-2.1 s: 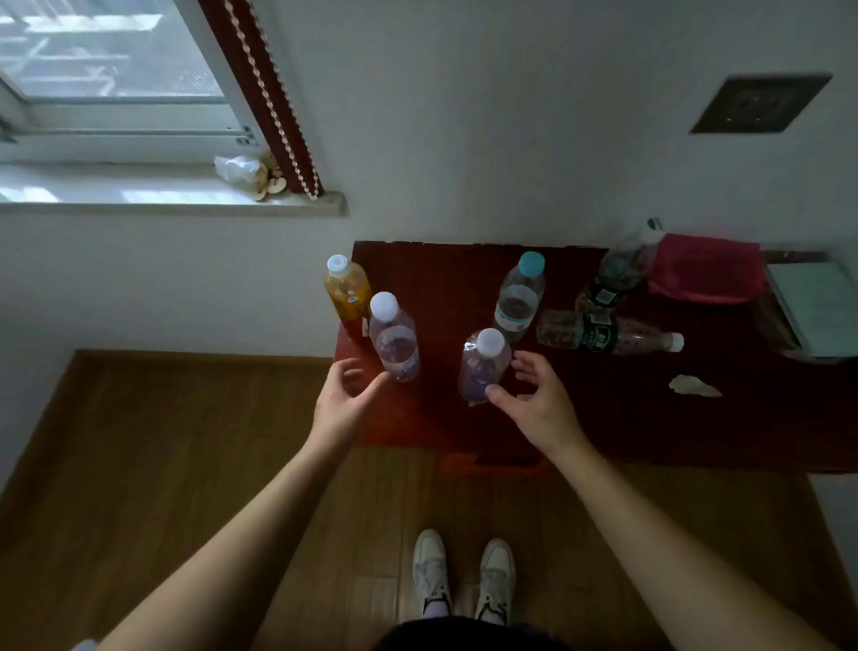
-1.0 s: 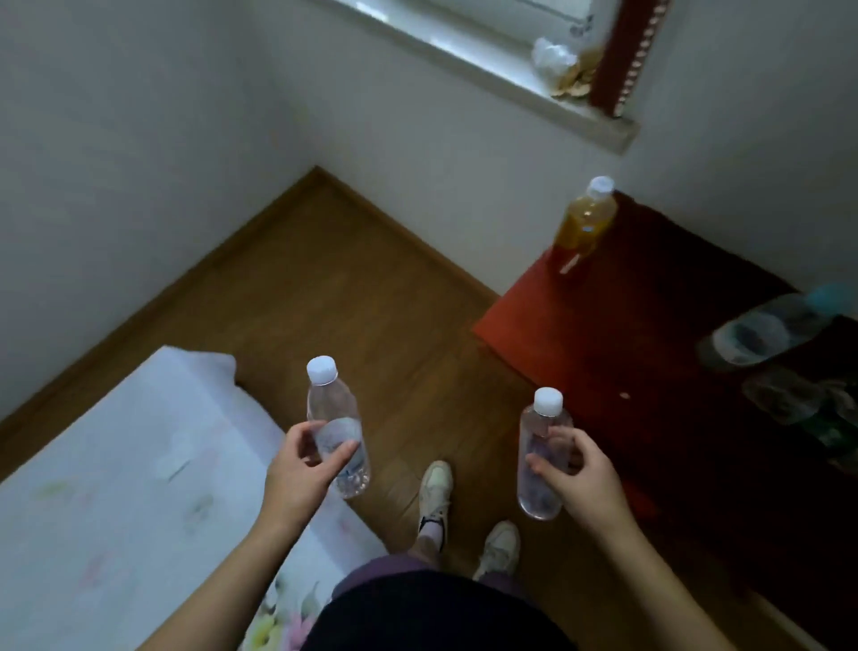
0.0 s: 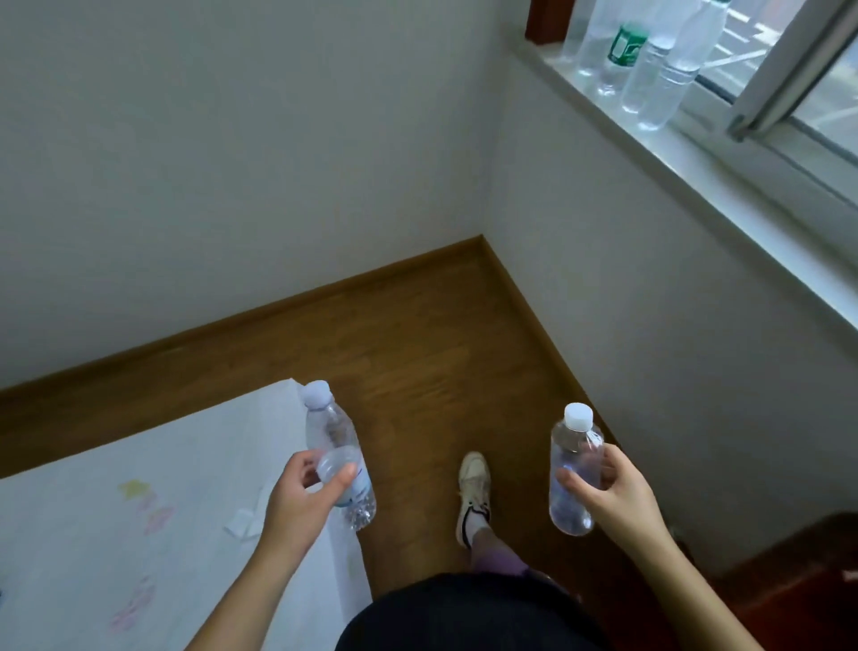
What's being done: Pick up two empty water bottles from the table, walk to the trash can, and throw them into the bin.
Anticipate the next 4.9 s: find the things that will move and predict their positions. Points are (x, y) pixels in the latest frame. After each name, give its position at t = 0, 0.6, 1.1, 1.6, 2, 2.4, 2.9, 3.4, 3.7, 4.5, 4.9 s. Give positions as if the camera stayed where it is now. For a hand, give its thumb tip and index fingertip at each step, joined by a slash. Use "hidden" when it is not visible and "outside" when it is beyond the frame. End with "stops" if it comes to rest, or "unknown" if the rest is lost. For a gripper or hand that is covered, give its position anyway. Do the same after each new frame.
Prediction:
clear bottle with white cap and blue-white label: (339, 458) (241, 363) (187, 216) (88, 216) (38, 305) outside outside outside outside outside outside
clear purple-tinted bottle with white cap: (575, 472) (382, 244) (337, 171) (191, 138) (31, 174) outside outside outside outside outside outside
left hand: (353, 465)/(333, 456) (257, 358)/(242, 368) (203, 212)/(189, 220) (102, 204)/(95, 221) (49, 289)/(47, 309) outside outside outside outside outside outside
right hand: (555, 477)/(571, 451) (370, 249)/(379, 244) (325, 177)/(338, 173) (176, 137)/(192, 145) (24, 177)/(28, 186) outside outside outside outside outside outside

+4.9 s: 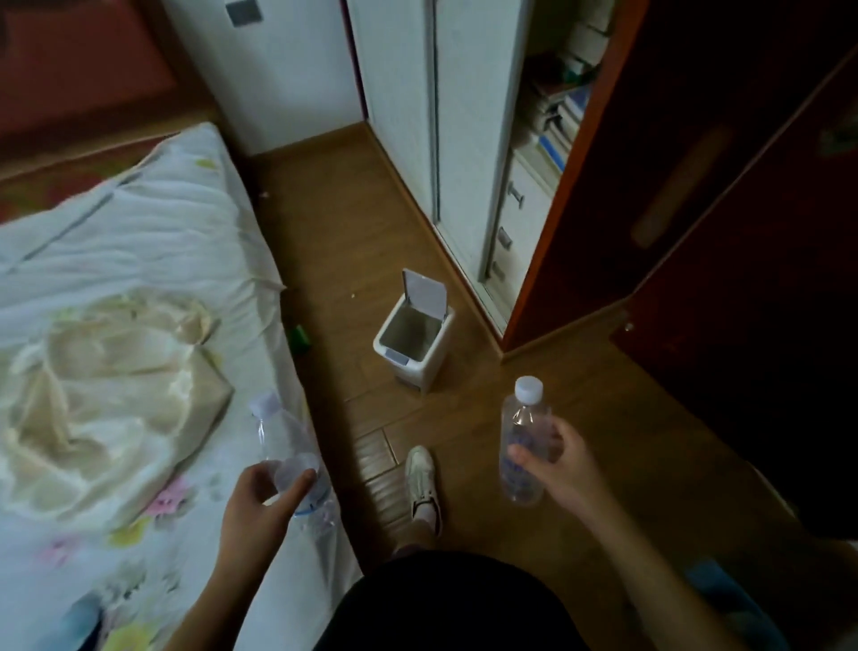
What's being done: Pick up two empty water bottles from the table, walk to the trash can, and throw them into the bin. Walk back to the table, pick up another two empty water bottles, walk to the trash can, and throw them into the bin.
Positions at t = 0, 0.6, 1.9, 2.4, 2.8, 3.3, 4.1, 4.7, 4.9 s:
clear bottle with white cap and blue-white label: (292, 463) (358, 289) (389, 310) (395, 323) (407, 331) (407, 331) hidden hidden hidden
clear purple-tinted bottle with white cap: (524, 443) (452, 285) (416, 331) (413, 314) (413, 314) (413, 314) hidden hidden hidden
left hand: (317, 469)/(295, 472) (374, 291)/(352, 287) (399, 314)/(383, 305) (405, 326)/(388, 317) (388, 348)/(383, 352) (361, 352)/(358, 357) (360, 503)/(373, 501) outside outside
right hand: (504, 451)/(528, 420) (439, 283)/(454, 268) (423, 342)/(428, 331) (435, 343)/(436, 341) (437, 345)/(437, 344) (451, 310)/(452, 311) (406, 326)/(400, 330) (416, 558)/(413, 560) (416, 599)/(412, 601)

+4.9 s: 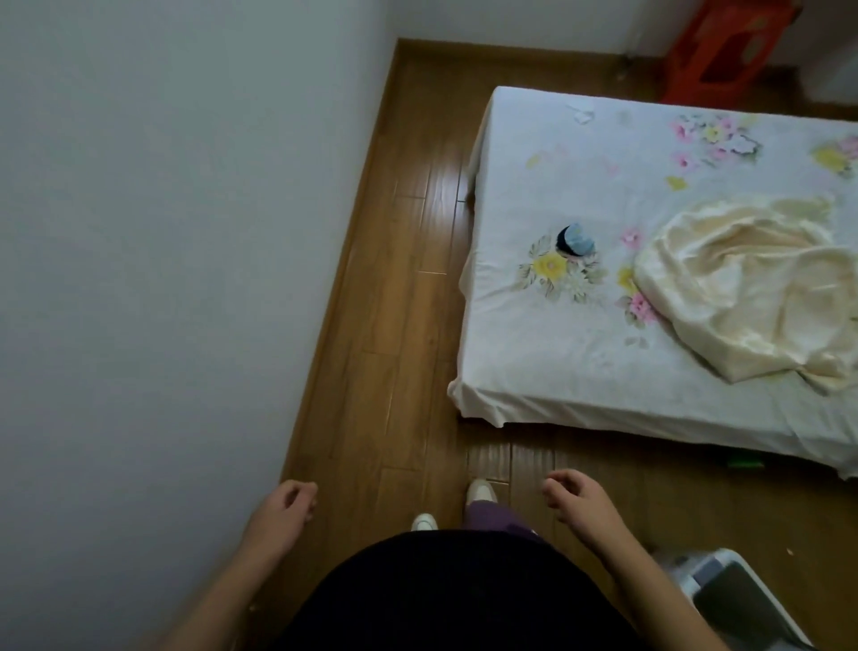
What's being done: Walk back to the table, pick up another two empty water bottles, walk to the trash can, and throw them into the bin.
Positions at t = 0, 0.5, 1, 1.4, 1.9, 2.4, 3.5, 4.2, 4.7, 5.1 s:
left hand: (312, 481)/(320, 495) (284, 333)/(292, 343) (283, 211)/(286, 217) (341, 73)/(344, 83) (367, 28)/(369, 38) outside outside outside outside outside
right hand: (543, 484)/(540, 480) (475, 327)/(474, 332) (425, 166)/(425, 174) (470, 129)/(467, 132) (493, 42)/(489, 45) outside outside outside outside outside

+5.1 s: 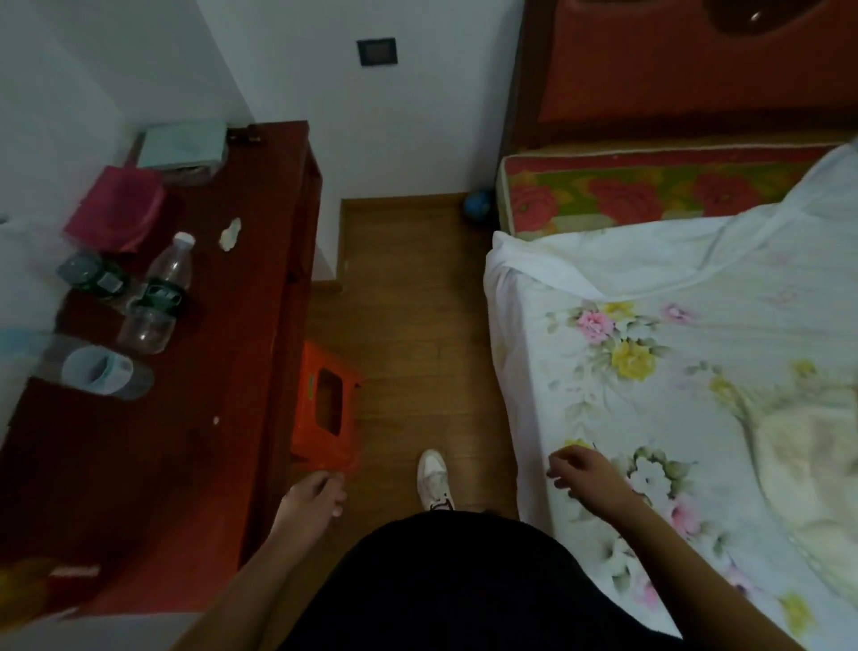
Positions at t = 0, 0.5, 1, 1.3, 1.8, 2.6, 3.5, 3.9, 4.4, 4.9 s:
orange drink bottle with white cap: (30, 591) (30, 591) (30, 591) (30, 591) (30, 591) (23, 582) (589, 647) outside outside outside
water bottle with turquoise cap: (80, 365) (80, 365) (80, 365) (80, 365) (80, 365) (64, 382) outside outside outside outside
left hand: (340, 477)/(348, 492) (351, 331)/(362, 343) (254, 398)/(272, 400) (198, 477)/(219, 473) (67, 524)/(77, 558) (21, 534)/outside outside outside outside outside
right hand: (554, 465)/(550, 470) (559, 358)/(554, 363) (371, 257)/(369, 263) (274, 290)/(273, 296) (136, 341)/(129, 316) (49, 400)/(32, 376) outside outside outside outside

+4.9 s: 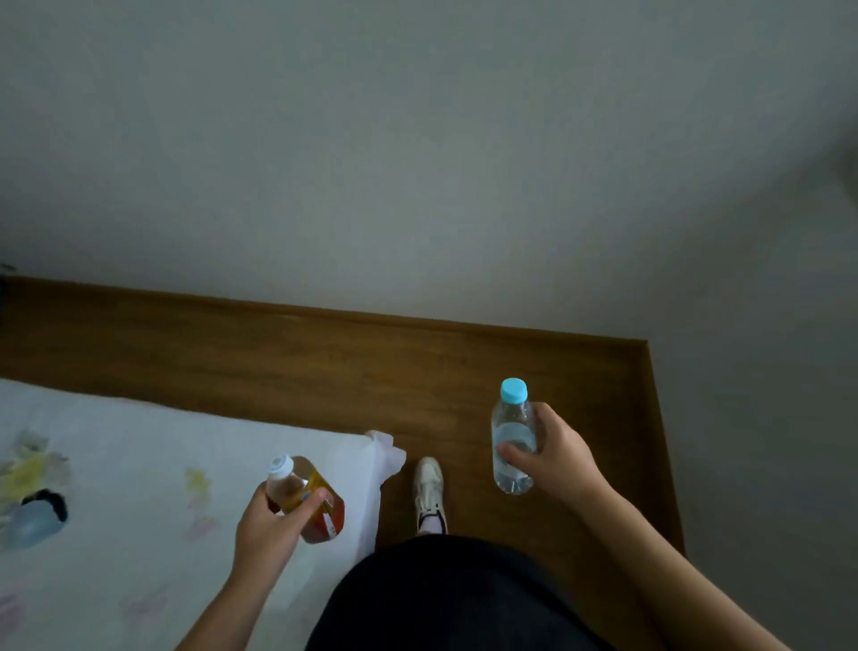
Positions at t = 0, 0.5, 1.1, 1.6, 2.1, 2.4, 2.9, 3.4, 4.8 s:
orange drink bottle with white cap: (306, 498) (356, 302) (266, 305) (157, 345) (43, 298) outside outside outside outside
water bottle with turquoise cap: (513, 438) (548, 325) (375, 220) (253, 225) (203, 204) (85, 201) outside outside outside
left hand: (324, 495)/(300, 484) (374, 291)/(357, 285) (276, 258)/(255, 280) (144, 290)/(134, 321) (10, 239)/(13, 273) outside outside outside outside
right hand: (498, 450)/(519, 414) (527, 300)/(552, 303) (357, 200)/(359, 191) (222, 209)/(227, 203) (167, 191)/(175, 184) (39, 183)/(35, 174) outside outside outside

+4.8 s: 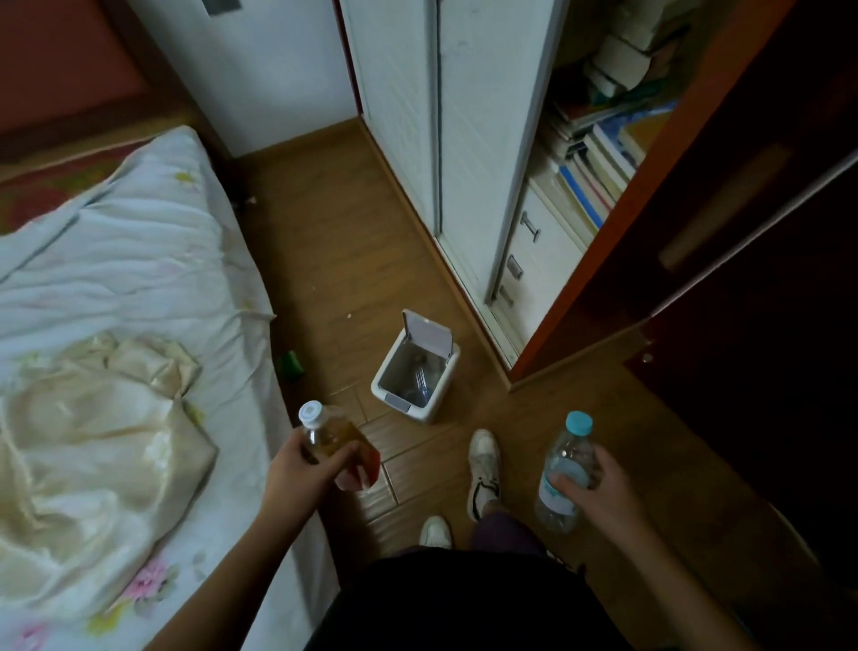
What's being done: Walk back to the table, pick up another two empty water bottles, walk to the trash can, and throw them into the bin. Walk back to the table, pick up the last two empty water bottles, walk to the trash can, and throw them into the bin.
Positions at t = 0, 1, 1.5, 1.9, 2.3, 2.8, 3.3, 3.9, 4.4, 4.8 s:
orange drink bottle with white cap: (341, 447) (374, 391) (403, 381) (411, 367) (411, 367) (411, 367) (411, 367) hidden hidden hidden
water bottle with turquoise cap: (566, 474) (447, 384) (437, 377) (437, 369) (427, 384) (427, 384) (427, 384) hidden hidden hidden
left hand: (355, 449)/(338, 433) (382, 363)/(360, 358) (393, 370)/(388, 371) (373, 389)/(374, 394) (362, 428)/(362, 432) (328, 421)/(330, 426) (250, 446)/(269, 448) outside outside outside
right hand: (544, 479)/(570, 447) (424, 366)/(433, 348) (419, 365)/(429, 346) (416, 361)/(428, 342) (435, 383)/(437, 383) (452, 392)/(449, 395) (404, 356)/(401, 361) (371, 551)/(372, 555) outside outside

